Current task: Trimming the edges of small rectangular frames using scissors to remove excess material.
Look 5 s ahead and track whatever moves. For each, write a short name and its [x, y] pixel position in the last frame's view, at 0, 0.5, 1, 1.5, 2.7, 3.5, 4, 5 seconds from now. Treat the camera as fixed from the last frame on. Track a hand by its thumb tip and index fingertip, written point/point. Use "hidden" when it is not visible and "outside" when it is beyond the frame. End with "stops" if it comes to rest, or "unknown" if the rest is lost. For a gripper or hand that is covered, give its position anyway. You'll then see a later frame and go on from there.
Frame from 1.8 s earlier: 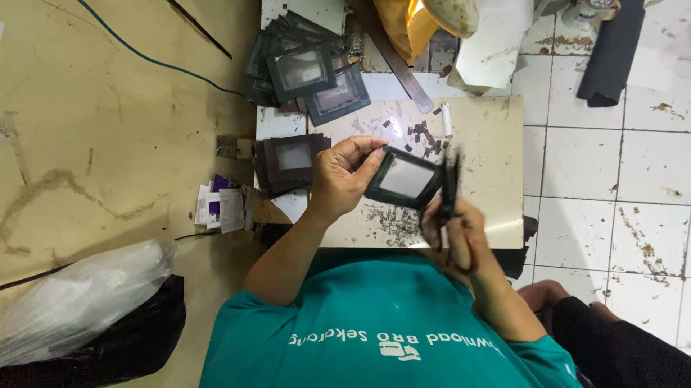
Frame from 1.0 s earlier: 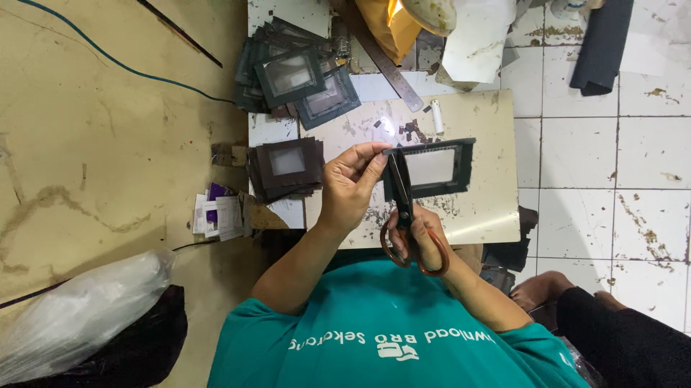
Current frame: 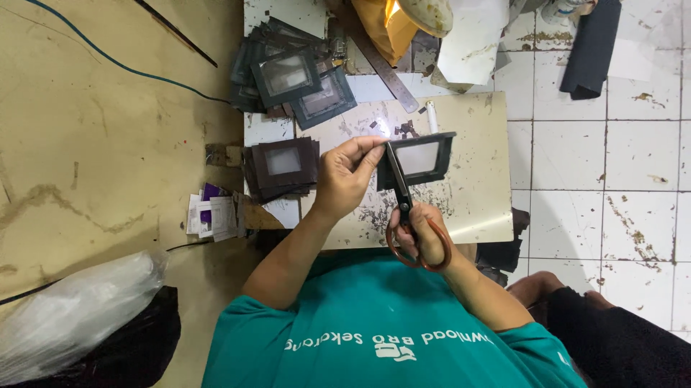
large scissors with reddish-brown handles: [405, 205] [419, 175] [434, 187] [426, 217] [475, 178] [470, 172] [468, 172] [468, 192]
dark rectangular frame with clear window: [417, 160] [388, 200] [387, 209] [388, 203] [418, 182] [413, 180] [412, 179] [398, 195]
left hand: [381, 146]/[388, 138] [383, 168]/[389, 145] [389, 186]/[394, 170] [390, 182]/[396, 167] [382, 171]/[382, 166] [374, 162]/[379, 160] [371, 163]/[377, 163] [399, 172]/[404, 167]
right hand: [417, 204]/[392, 223] [394, 170]/[401, 161] [410, 195]/[414, 187] [404, 218]/[406, 218] [455, 178]/[461, 174] [447, 173]/[450, 171] [445, 174]/[450, 171] [446, 197]/[456, 186]

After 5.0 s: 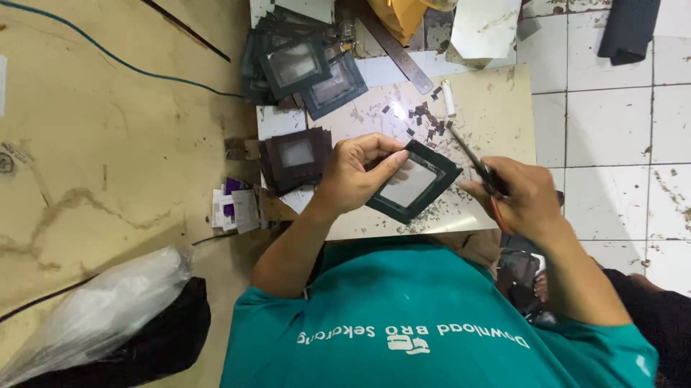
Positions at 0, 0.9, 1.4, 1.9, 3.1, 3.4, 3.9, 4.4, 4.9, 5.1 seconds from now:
large scissors with reddish-brown handles: [486, 175] [481, 179] [482, 176] [459, 153] [444, 207] [443, 209] [448, 189] [480, 160] [459, 172] [439, 183]
dark rectangular frame with clear window: [410, 182] [420, 179] [412, 166] [404, 171] [404, 193] [404, 195] [405, 189] [419, 161] [401, 175] [385, 190]
left hand: [410, 158]/[415, 152] [415, 167]/[419, 160] [402, 146]/[408, 149] [405, 167]/[402, 128] [395, 167]/[406, 151] [393, 168]/[406, 153] [399, 164]/[410, 148] [385, 149]/[384, 147] [359, 160]/[360, 156] [349, 172]/[350, 177]
right hand: [462, 182]/[473, 169] [488, 180]/[489, 168] [461, 181]/[471, 177] [417, 156]/[428, 149] [418, 197]/[423, 204] [420, 199]/[425, 208] [430, 188]/[433, 203] [456, 159]/[461, 168] [434, 173]/[435, 177] [418, 186]/[419, 190]

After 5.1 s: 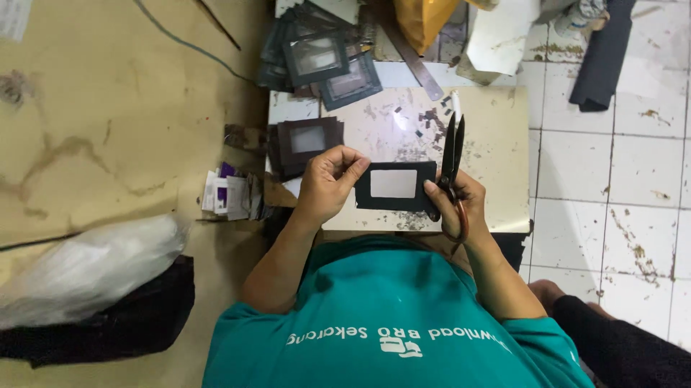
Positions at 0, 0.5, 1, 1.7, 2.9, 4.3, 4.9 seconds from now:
large scissors with reddish-brown handles: [448, 181] [470, 171] [520, 161] stops
dark rectangular frame with clear window: [394, 184] [310, 142] stops
bunch of small dark offcuts: [432, 124] [432, 124] [440, 126] [456, 139] [445, 139] [453, 145] [456, 145]
left hand: [367, 159]/[367, 165] [302, 134]/[277, 112] [454, 167]/[427, 118] [455, 161]/[462, 137] [453, 57]/[454, 56] [433, 147]/[447, 136] [422, 154]/[431, 143]
right hand: [428, 182]/[428, 186] [452, 169]/[450, 174] [508, 153]/[500, 157] [503, 151]/[497, 155] [502, 151]/[495, 153] [501, 151]/[496, 154] [506, 150]/[503, 152]

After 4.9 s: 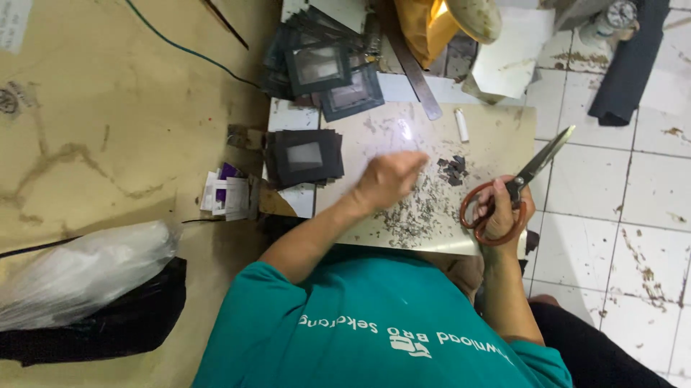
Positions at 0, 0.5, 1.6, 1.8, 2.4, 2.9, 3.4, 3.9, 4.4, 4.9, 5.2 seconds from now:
large scissors with reddish-brown handles: [516, 186] [515, 185] [499, 188] [497, 185] [483, 189] [489, 193] [495, 191] [494, 191] [479, 188] [473, 189] [486, 189]
dark rectangular frame with clear window: [318, 66] [325, 64] [444, 201] [441, 200] [433, 209] [441, 212] [443, 210] [438, 206] [429, 196] [423, 199] [435, 199]
left hand: [419, 173]/[429, 163] [322, 67]/[313, 30] [445, 179]/[446, 184] [433, 175]/[435, 178] [432, 185]/[432, 189] [445, 192]/[445, 193] [431, 186]/[431, 193] [423, 179]/[421, 184] [437, 175]/[437, 174] [445, 177]/[443, 180] [438, 176]/[437, 183]
right hand: [503, 179]/[501, 180] [498, 178]/[495, 183] [474, 184]/[474, 187] [473, 184]/[474, 185] [456, 186]/[459, 186] [458, 189]/[461, 190] [465, 186]/[470, 185] [466, 183]/[471, 184] [452, 188]/[454, 187] [448, 189]/[449, 188] [453, 187]/[458, 184]

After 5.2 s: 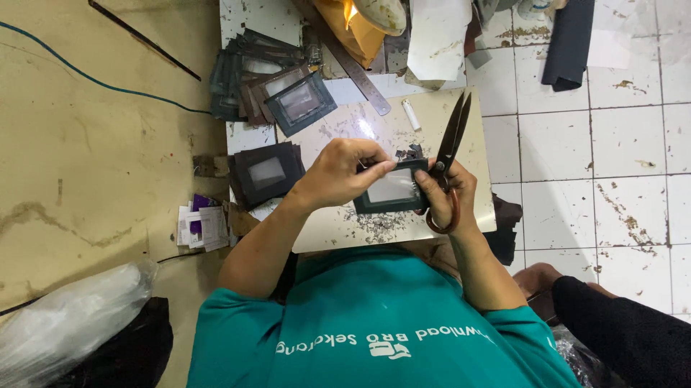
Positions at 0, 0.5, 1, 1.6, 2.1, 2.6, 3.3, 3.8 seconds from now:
large scissors with reddish-brown handles: [442, 168] [445, 167] [454, 159] [447, 162] [459, 154] [433, 194] [390, 208] [389, 205]
dark rectangular frame with clear window: [391, 186] [392, 182] [399, 175] [394, 175] [406, 170] [394, 155] [398, 159] [395, 155]
left hand: [389, 165]/[391, 171] [387, 156]/[389, 163] [372, 157]/[374, 151] [380, 151]/[381, 154] [371, 154]/[375, 143] [359, 144]/[362, 136] [363, 150]/[369, 143] [361, 147]/[368, 143]
right hand: [411, 173]/[415, 169] [415, 169]/[419, 168] [431, 159]/[436, 158] [412, 163]/[418, 162] [434, 154]/[441, 155] [441, 195]/[408, 200] [396, 207]/[373, 218] [394, 203]/[374, 219]

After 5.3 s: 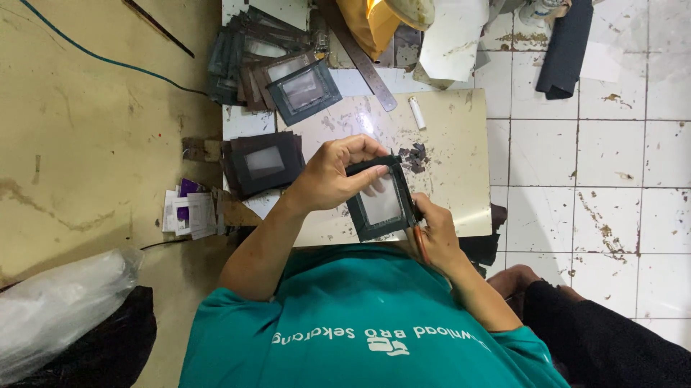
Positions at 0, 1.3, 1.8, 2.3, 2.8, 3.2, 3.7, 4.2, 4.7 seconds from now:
large scissors with reddish-brown handles: [416, 216] [454, 172] [450, 172] [450, 170] [443, 173] [444, 179] stops
dark rectangular frame with clear window: [379, 198] [401, 167] [399, 174] [398, 175] [390, 188] [384, 194] [394, 184] stops
left hand: [386, 171]/[389, 159] [371, 140]/[377, 137] [370, 147]/[373, 147] [364, 152]/[367, 156] [361, 171]/[366, 175] [389, 169]/[394, 166] [392, 161]/[395, 159] [397, 163]/[399, 164] [391, 160]/[393, 160]
right hand: [399, 212]/[394, 207] [428, 172]/[431, 173] [429, 174]/[433, 173] [433, 173]/[435, 172] [420, 178]/[423, 178] [422, 185]/[428, 172] [448, 190]/[456, 175] [454, 187]/[452, 174] [448, 188]/[454, 181]

